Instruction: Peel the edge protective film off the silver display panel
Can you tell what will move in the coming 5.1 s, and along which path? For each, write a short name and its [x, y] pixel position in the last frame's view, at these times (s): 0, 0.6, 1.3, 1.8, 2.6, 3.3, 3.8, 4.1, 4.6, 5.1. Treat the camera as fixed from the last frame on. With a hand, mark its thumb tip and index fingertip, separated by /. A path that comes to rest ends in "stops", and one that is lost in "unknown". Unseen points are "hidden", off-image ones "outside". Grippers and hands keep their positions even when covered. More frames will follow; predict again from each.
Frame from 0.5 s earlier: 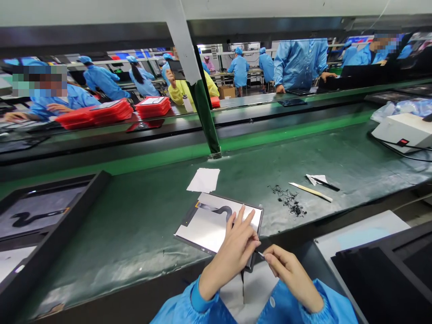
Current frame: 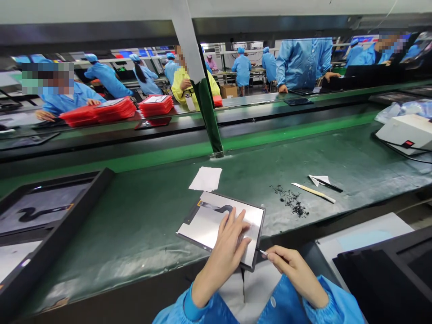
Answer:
metal tweezers: [266, 254] [266, 253] [266, 251] [266, 250] [299, 212] [315, 208] [324, 214] [325, 218] [279, 260] [264, 252]
left hand: [246, 236]/[251, 226] [247, 237]/[251, 230] [248, 237]/[251, 230] [247, 237]/[251, 231] [280, 198]/[282, 205] [292, 183]/[292, 191] [287, 179]/[283, 184] [287, 180]/[286, 184] [244, 255]/[245, 235] [248, 265]/[251, 243]
right hand: [265, 252]/[264, 263] [265, 249]/[269, 265] [265, 250]/[271, 263] [267, 245]/[271, 258] [299, 215]/[296, 225] [314, 214]/[306, 222] [325, 222]/[318, 227] [324, 226]/[317, 225] [284, 263]/[278, 259] [274, 258]/[265, 254]

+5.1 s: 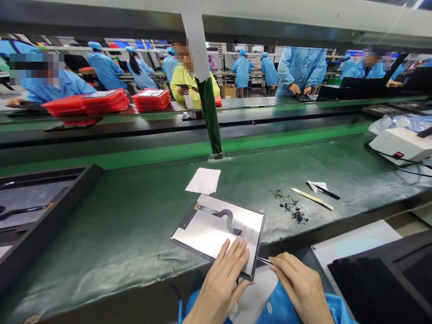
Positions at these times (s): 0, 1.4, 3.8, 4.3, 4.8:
metal tweezers: [266, 261] [266, 258] [312, 201] stops
black stick with white wipe: [323, 189] [323, 189] [265, 297] [270, 282] [274, 269]
left hand: [247, 274]/[251, 251] [245, 272]/[250, 251] [262, 308]/[262, 293] outside/[244, 318] [246, 283]/[247, 267]
right hand: [274, 267]/[265, 262] [273, 256]/[271, 270] unknown

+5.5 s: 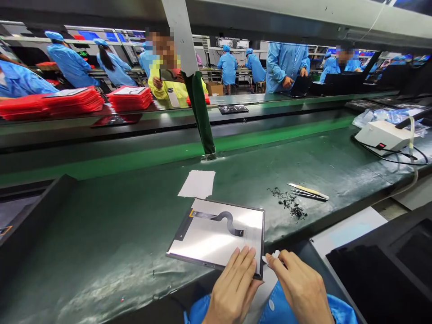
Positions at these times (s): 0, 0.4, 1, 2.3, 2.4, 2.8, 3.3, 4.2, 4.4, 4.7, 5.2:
metal tweezers: [309, 195] [309, 195] [309, 195] [309, 195] [309, 195] [309, 195] [315, 195] [259, 277] [258, 277] [258, 278] [257, 282]
black stick with white wipe: [270, 258] [270, 253] [271, 257] [300, 217] [328, 192] [320, 178] [329, 184] stops
left hand: [255, 276]/[257, 263] [255, 275]/[257, 264] [254, 275]/[259, 264] [254, 275]/[260, 263] [255, 275]/[261, 263] [258, 268]/[260, 255] [240, 291]/[250, 275] [240, 294]/[248, 276] [240, 295]/[248, 277] [239, 294]/[248, 275] [236, 296]/[246, 280]
right hand: [277, 264]/[268, 259] [276, 261]/[268, 254] [278, 261]/[267, 256] [309, 218]/[299, 216] [328, 195]/[322, 192] [318, 177]/[313, 175] [312, 191]/[309, 194] [269, 286]/[260, 286] [269, 284]/[261, 286] [270, 280]/[267, 295] [256, 282]/[267, 294]

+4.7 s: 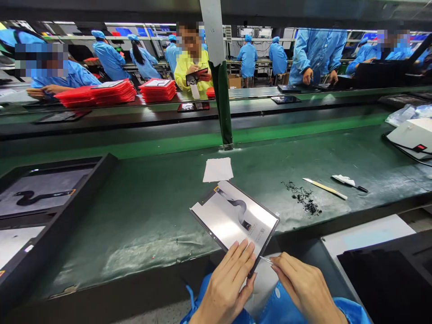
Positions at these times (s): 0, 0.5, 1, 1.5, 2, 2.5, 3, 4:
metal tweezers: [267, 260] [266, 264] [270, 269] [266, 265] [268, 265] [267, 264] [267, 266] [269, 269]
left hand: [249, 271]/[258, 256] [245, 272]/[256, 260] [240, 273]/[261, 261] [245, 272]/[254, 254] [245, 272]/[254, 252] [245, 272]/[254, 254] [241, 273]/[261, 260] [245, 271]/[253, 247]
right hand: [278, 263]/[275, 276] [264, 263]/[274, 276] [266, 263]/[271, 276] [266, 262]/[278, 279] [271, 268]/[273, 280] [272, 268]/[275, 282] [264, 262]/[273, 275] [267, 261]/[271, 275]

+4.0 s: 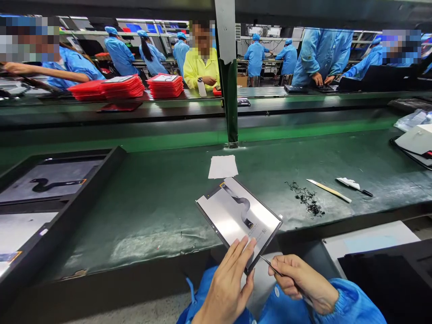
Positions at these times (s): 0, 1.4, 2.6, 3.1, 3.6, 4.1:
metal tweezers: [271, 265] [267, 260] [282, 241] [298, 221] [313, 196] [326, 178]
right hand: [269, 258]/[272, 272] [273, 257]/[268, 272] [288, 239]/[281, 253] [303, 219]/[297, 231] [317, 197]/[309, 206] [328, 178]/[320, 185]

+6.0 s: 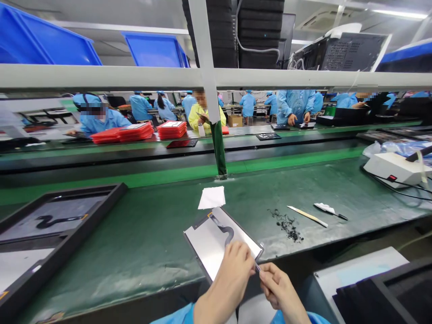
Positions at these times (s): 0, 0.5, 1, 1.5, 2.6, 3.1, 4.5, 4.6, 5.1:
metal tweezers: [258, 267] [258, 269] [259, 270] [266, 259] [282, 233] [287, 224] [301, 206] [302, 206] [273, 249]
left hand: [249, 263]/[252, 268] [252, 258]/[253, 264] [253, 272]/[251, 255] [244, 273]/[251, 257] [241, 271]/[251, 257] [240, 272]/[250, 257] [241, 274]/[249, 257] [242, 273]/[249, 257] [262, 247]/[262, 238]
right hand: [261, 268]/[261, 279] [260, 270]/[260, 279] [262, 270]/[257, 283] [270, 257]/[267, 273] [284, 230]/[283, 243] [287, 223]/[287, 234] [300, 204]/[299, 213] [302, 204]/[300, 214] [276, 249]/[277, 262]

